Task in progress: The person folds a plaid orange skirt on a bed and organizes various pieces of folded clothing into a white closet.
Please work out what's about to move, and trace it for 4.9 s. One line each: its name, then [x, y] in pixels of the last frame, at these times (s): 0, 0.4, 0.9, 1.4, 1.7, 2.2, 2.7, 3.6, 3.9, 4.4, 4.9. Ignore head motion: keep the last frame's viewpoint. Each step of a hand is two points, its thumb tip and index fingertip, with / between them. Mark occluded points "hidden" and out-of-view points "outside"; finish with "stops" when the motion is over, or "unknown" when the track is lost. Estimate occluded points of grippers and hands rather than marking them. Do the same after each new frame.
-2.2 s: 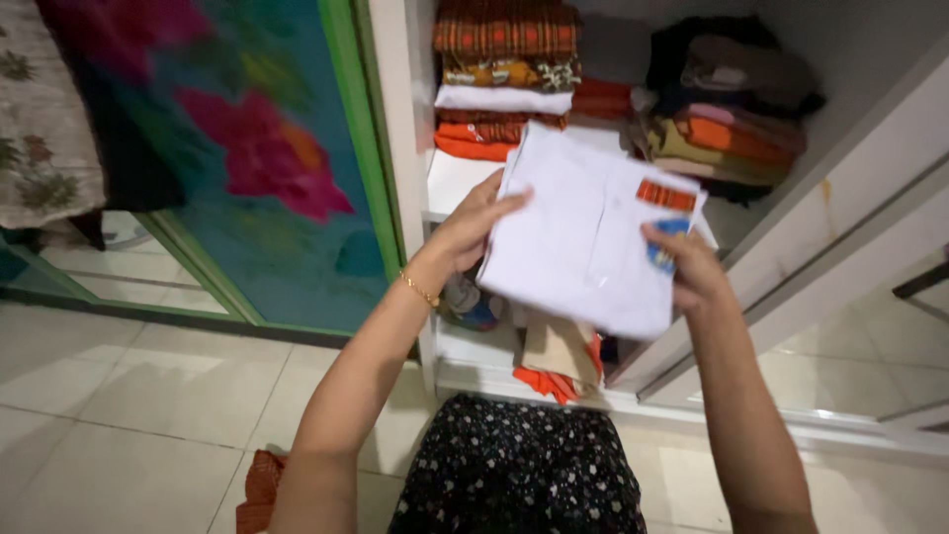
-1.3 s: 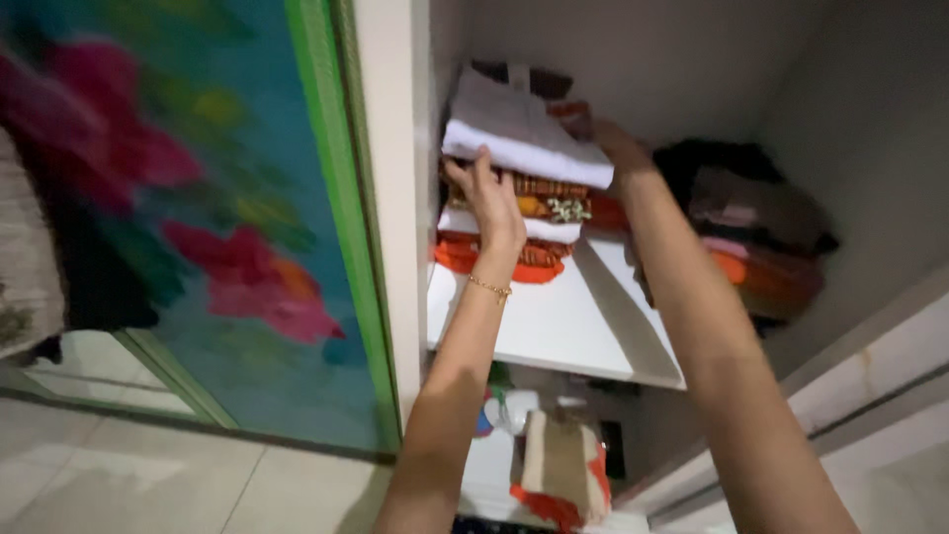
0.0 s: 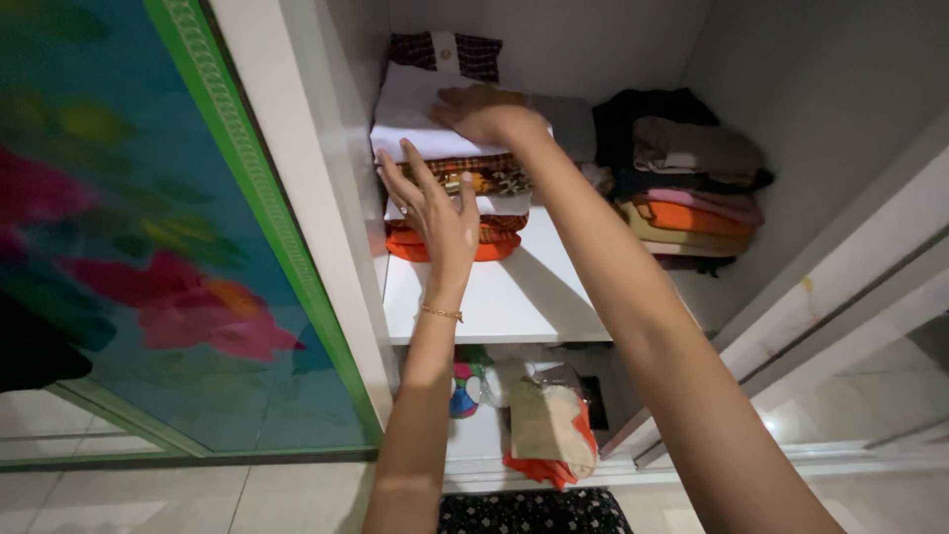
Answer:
cream and orange shirt: [550, 426] [550, 426] [550, 426] [550, 426] [550, 426] [549, 415] [556, 421] [602, 497] [580, 488] [555, 521] [573, 494]
left hand: [468, 176]/[404, 141] [470, 195]/[417, 159] [601, 241]/[592, 207] [614, 285]/[608, 251] [568, 368]/[569, 363] [536, 420]/[523, 399] [547, 419]/[541, 393] [552, 479]/[552, 464] [527, 477]/[538, 444] [548, 475]/[565, 469] [538, 456]/[555, 449]
right hand: [429, 107]/[440, 93] [506, 94]/[526, 106] [724, 288]/[706, 265] [712, 318]/[693, 294] [617, 382]/[615, 371] [571, 437]/[579, 431] [592, 434]/[578, 432] [638, 491]/[634, 481] [664, 480]/[658, 467] [597, 515]/[592, 476] [611, 506]/[596, 472]

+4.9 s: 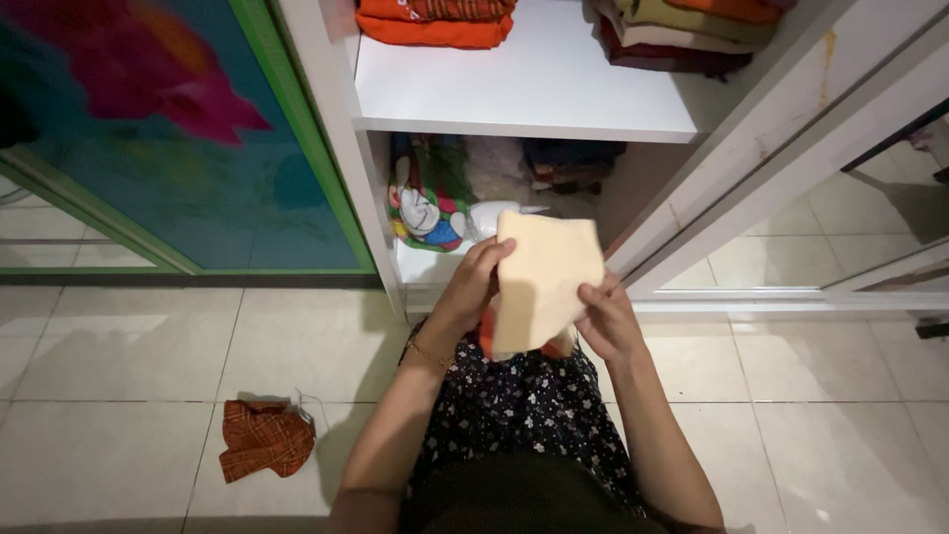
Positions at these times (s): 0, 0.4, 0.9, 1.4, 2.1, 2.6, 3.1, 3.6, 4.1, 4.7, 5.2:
cream and orange shirt: [543, 282] [549, 303] [528, 302] [530, 279] [534, 327] [523, 305] [525, 312] [530, 265] [512, 305] [510, 295] [526, 293]
left hand: [512, 243]/[529, 245] [555, 286]/[533, 286] [536, 292]/[525, 297] [476, 250]/[481, 265] [545, 310]/[524, 301] [538, 242]/[544, 257] [532, 255]/[540, 265] [451, 174]/[475, 172] [525, 283]/[521, 231] [510, 245]/[519, 227] [504, 237]/[519, 226]
right hand: [578, 291]/[567, 267] [549, 291]/[551, 279] [547, 291]/[548, 287] [637, 259]/[628, 255] [572, 262]/[577, 250] [544, 293]/[558, 272] [555, 284]/[561, 278] [601, 309]/[604, 290] [548, 272]/[538, 261] [568, 268]/[560, 262] [551, 289]/[552, 276]

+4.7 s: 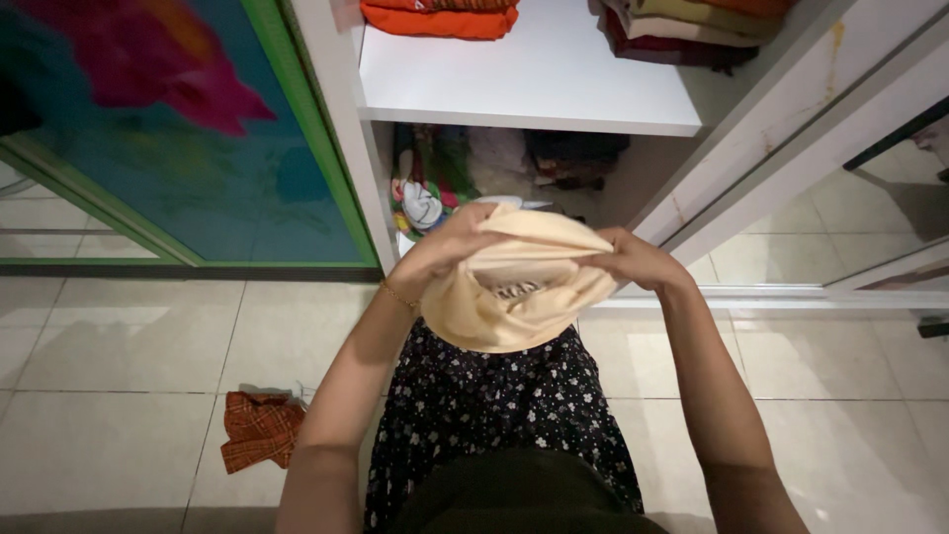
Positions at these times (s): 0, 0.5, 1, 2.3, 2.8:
cream and orange shirt: [516, 282] [530, 282] [544, 280] [552, 278] [558, 264]
left hand: [519, 238]/[528, 220] [512, 229]/[528, 219] [507, 246]/[519, 238] [514, 246]/[522, 260] [503, 275]/[513, 271]
right hand: [577, 263]/[569, 257] [560, 284]/[561, 272] [588, 261]/[570, 232] [591, 264]/[573, 235] [624, 234]/[608, 212]

